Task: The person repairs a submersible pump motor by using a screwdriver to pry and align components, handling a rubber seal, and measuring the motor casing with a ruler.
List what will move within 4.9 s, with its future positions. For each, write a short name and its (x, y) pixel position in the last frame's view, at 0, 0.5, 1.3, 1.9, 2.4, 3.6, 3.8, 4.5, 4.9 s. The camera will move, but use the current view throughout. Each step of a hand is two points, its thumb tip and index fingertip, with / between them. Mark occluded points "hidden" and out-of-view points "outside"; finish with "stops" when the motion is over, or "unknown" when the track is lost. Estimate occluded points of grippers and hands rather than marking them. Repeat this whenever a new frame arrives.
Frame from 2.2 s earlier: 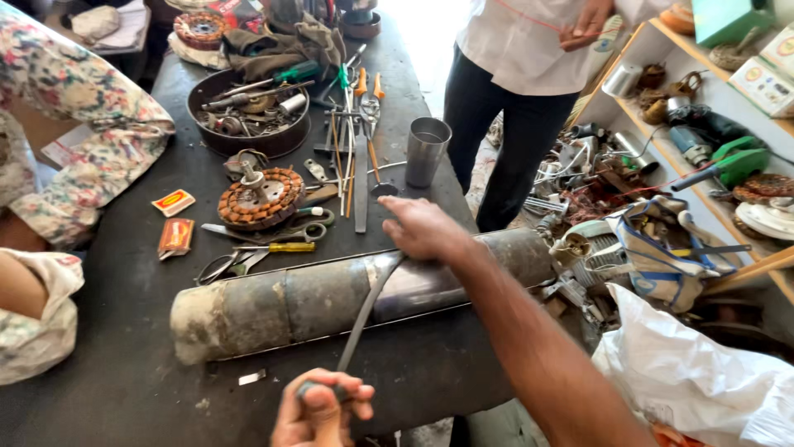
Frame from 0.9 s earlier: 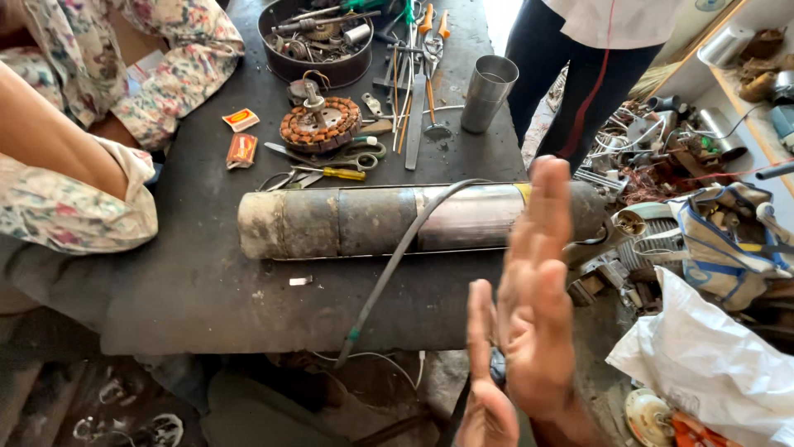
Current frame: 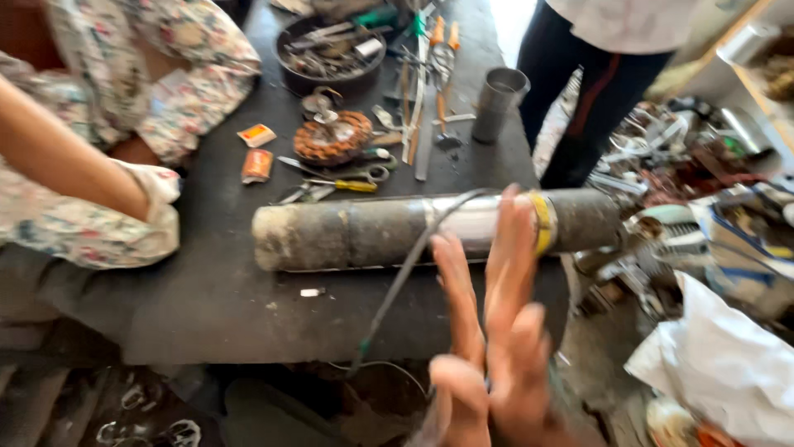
lump of dark grey sealing putty: (474, 380) (464, 378) (489, 343) (491, 377) (477, 390) (479, 341) (498, 321) (466, 318) (464, 313)
left hand: (475, 334)/(477, 273) (397, 313)/(447, 234) (461, 327)/(474, 258) (485, 373)/(435, 261) (416, 341)/(435, 264) (501, 345)/(501, 330) (491, 328)/(504, 324) (468, 322)/(473, 307) (478, 319)/(476, 290)
right hand: (496, 316)/(514, 224) (491, 311)/(514, 213) (523, 313)/(517, 201) (503, 322)/(508, 221) (416, 342)/(512, 231) (509, 322)/(501, 321) (540, 316)/(504, 306) (569, 296)/(558, 274) (534, 313)/(522, 295)

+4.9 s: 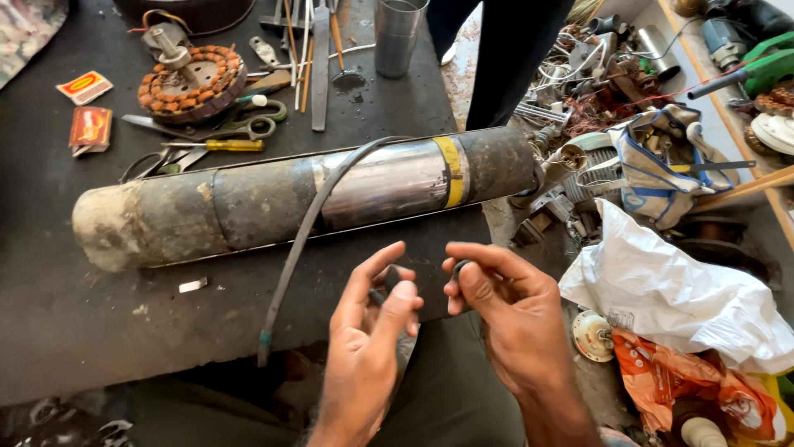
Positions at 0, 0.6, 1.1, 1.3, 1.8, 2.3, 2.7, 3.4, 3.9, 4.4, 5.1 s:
cylindrical submersible pump motor with cable: (310, 195) (310, 195) (310, 195) (301, 193) (299, 210) (298, 216) (303, 218) (303, 214) (300, 211) (310, 214) (311, 213)
lump of dark grey sealing putty: (390, 281) (412, 305) (364, 163) (346, 108) hidden hidden hidden hidden hidden hidden hidden
left hand: (405, 287)/(403, 251) (428, 302)/(419, 271) (380, 242)/(386, 237) (381, 104)/(366, 104) (377, 129)/(365, 136) (380, 133)/(366, 138) (382, 136)/(368, 141) stops
right hand: (467, 271)/(455, 251) (445, 291)/(429, 287) (496, 254)/(489, 249) (502, 192)/(505, 168) (500, 171)/(501, 153) (482, 187)/(491, 173) (480, 216)/(482, 184) (508, 198)/(490, 166) (492, 230)/(490, 180) (491, 246)/(489, 192) (491, 224)/(488, 174)

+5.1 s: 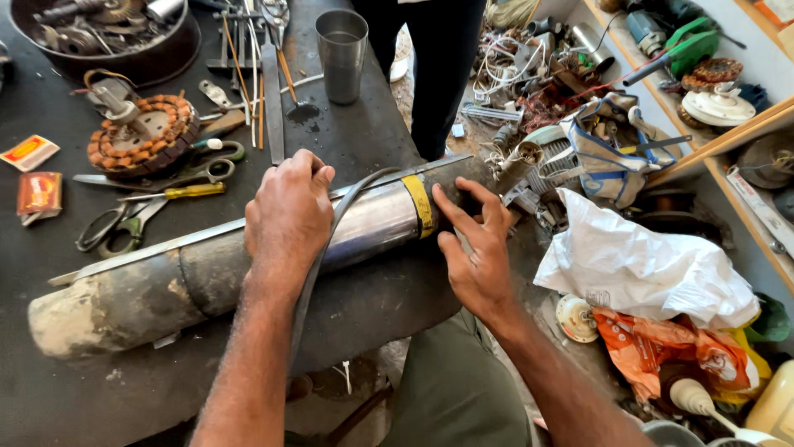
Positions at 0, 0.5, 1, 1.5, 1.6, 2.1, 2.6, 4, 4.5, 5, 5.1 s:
right hand: (444, 237)/(433, 190) (447, 246)/(436, 202) (466, 219)/(459, 173) (448, 231)/(422, 183) (448, 231)/(423, 183) (455, 217)/(430, 181) (462, 209)/(436, 166) (445, 206)/(423, 174) (455, 237)/(430, 193) (456, 240)/(439, 209) (454, 243)/(438, 211)

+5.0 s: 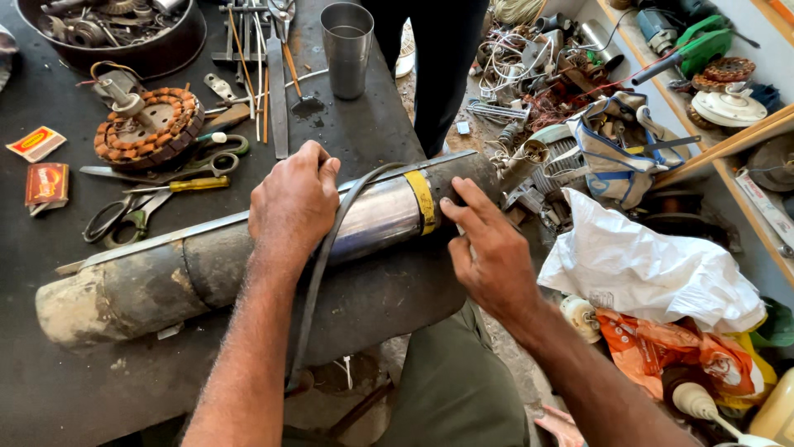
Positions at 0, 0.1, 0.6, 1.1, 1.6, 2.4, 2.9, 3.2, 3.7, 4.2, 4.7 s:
left hand: (336, 160)/(323, 171) (337, 160)/(323, 169) (338, 158)/(324, 166) (338, 156)/(324, 169) (337, 160)/(325, 170) (336, 158)/(323, 167) (336, 159)/(323, 169) (333, 157)/(322, 166) (218, 131)/(223, 137) (261, 124)/(259, 149) (296, 121)/(286, 150)
right hand: (463, 235)/(445, 204) (460, 238)/(444, 205) (446, 247)/(437, 201) (446, 243)/(443, 193) (464, 230)/(451, 186) (452, 232)/(439, 189) (455, 232)/(438, 187) (471, 213)/(464, 165) (334, 134)/(317, 122) (321, 100)/(316, 80) (430, 230)/(425, 186)

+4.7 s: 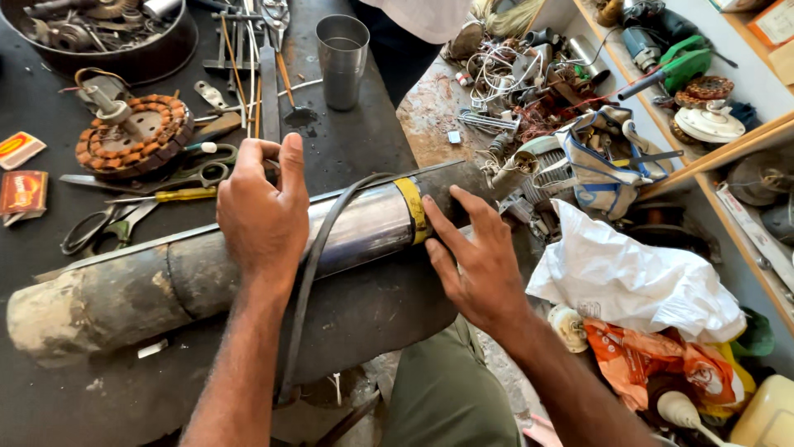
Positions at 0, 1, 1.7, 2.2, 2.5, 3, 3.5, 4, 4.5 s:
cylindrical submersible pump motor with cable: (258, 258) (264, 260) (268, 254) (268, 254) (264, 259) (253, 272) stops
lump of dark grey sealing putty: (270, 171) (279, 199) (396, 250) (334, 204) hidden hidden hidden hidden hidden
left hand: (297, 135)/(285, 163) (308, 163)/(295, 184) (383, 238)/(411, 260) (363, 182)/(352, 189) (368, 183)/(326, 196) (365, 198)/(327, 213) stops
right hand: (430, 248)/(427, 203) (443, 238)/(430, 185) (441, 255)/(432, 220) (461, 222)/(461, 214) (447, 188)/(445, 170) (430, 204)/(424, 181) (426, 199)/(422, 167) (443, 218)/(422, 178) (446, 256)/(428, 207)

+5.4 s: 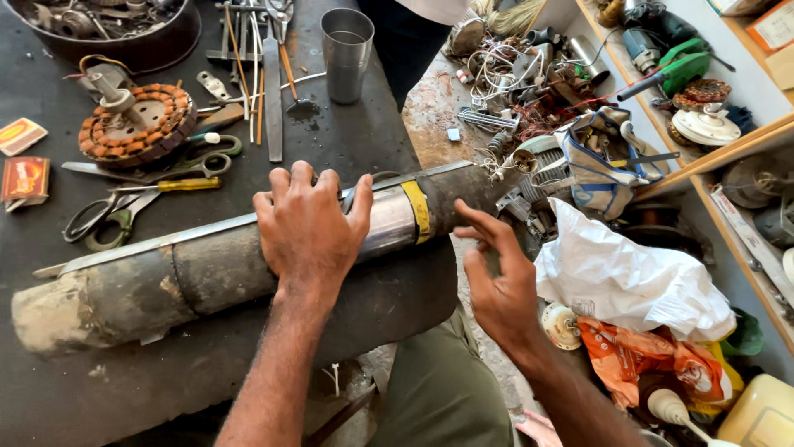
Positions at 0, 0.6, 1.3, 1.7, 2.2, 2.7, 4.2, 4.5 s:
left hand: (366, 181)/(328, 190) (365, 179)/(329, 193) (363, 178)/(325, 187) (365, 182)/(328, 196) (365, 183)/(330, 193) (363, 185)/(337, 167) (353, 179)/(348, 184) (361, 182)/(356, 182)
right hand: (469, 254)/(466, 208) (434, 217)/(421, 175) (431, 193)/(415, 167) (440, 176)/(424, 160) (427, 159)/(428, 158) (408, 166)/(403, 145) (432, 176)/(429, 164) (377, 196)/(376, 178)

